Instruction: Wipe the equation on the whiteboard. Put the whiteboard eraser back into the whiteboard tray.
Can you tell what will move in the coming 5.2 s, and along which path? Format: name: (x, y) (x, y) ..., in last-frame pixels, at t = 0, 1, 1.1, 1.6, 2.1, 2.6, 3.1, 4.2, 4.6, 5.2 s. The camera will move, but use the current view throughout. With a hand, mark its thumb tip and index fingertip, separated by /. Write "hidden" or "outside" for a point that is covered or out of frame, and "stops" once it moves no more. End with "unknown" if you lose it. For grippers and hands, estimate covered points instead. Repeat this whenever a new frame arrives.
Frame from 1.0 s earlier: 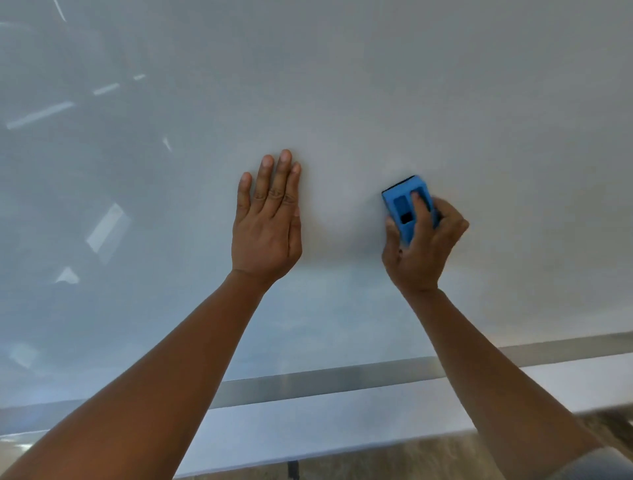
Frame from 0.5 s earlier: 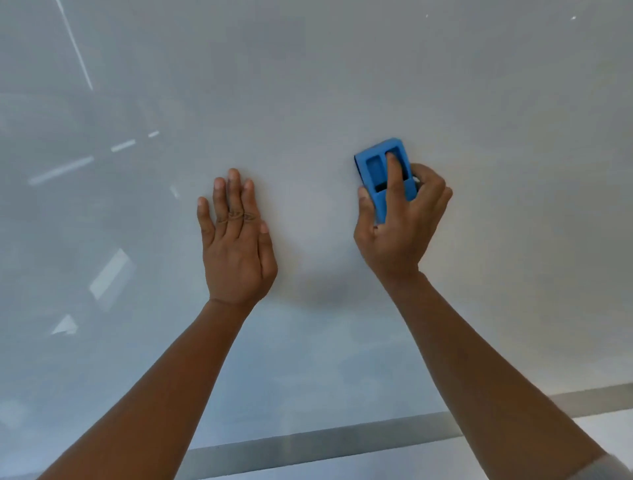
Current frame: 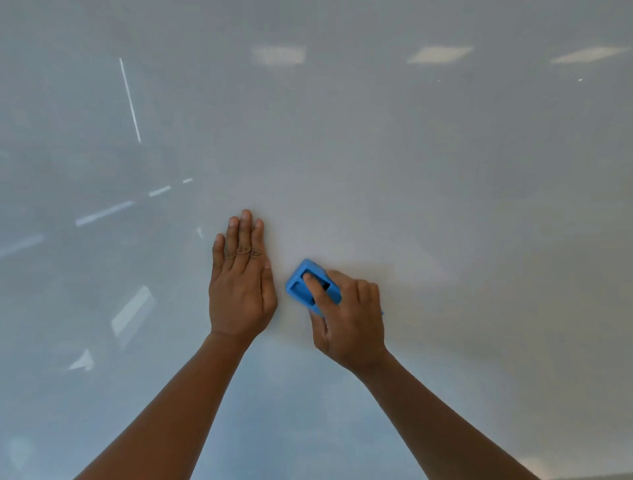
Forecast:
blue whiteboard eraser: (322, 296) (319, 111) (309, 117) outside (357, 137) (504, 44) (473, 159) (359, 431) (345, 470) outside
left hand: (259, 256)/(249, 218) (260, 171)/(254, 123) (258, 171)/(252, 123) (260, 171)/(252, 123) (289, 193)/(276, 147) (295, 195)/(282, 149) (315, 216)/(305, 173) (337, 411)/(346, 383) outside/(339, 438) outside/(332, 463)
right hand: (315, 300)/(312, 269) (305, 124)/(316, 71) (300, 135)/(302, 81) outside (346, 157)/(353, 110) (475, 51)/(524, 18) (449, 160)/(486, 141) (338, 452)/(332, 418) outside/(334, 454) outside/(354, 474)

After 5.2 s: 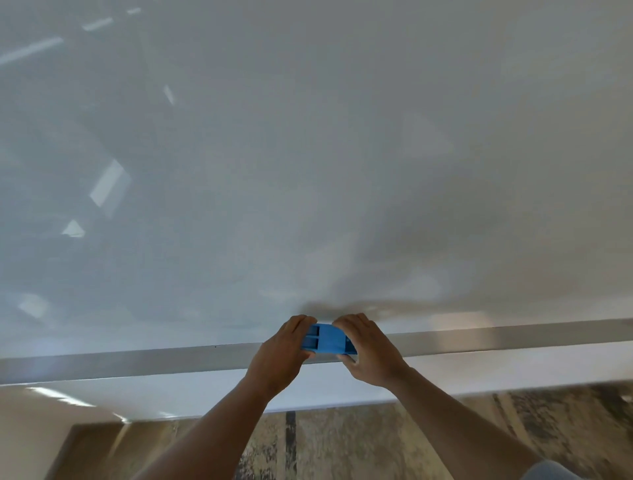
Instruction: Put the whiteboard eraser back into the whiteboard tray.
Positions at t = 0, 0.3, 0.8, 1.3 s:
left hand: (308, 347)/(314, 318) (312, 353)/(309, 324) (312, 359)/(308, 330) (309, 359)/(301, 337)
right hand: (337, 359)/(334, 327) (338, 363)/(332, 330) (339, 369)/(336, 340) (340, 373)/(340, 351)

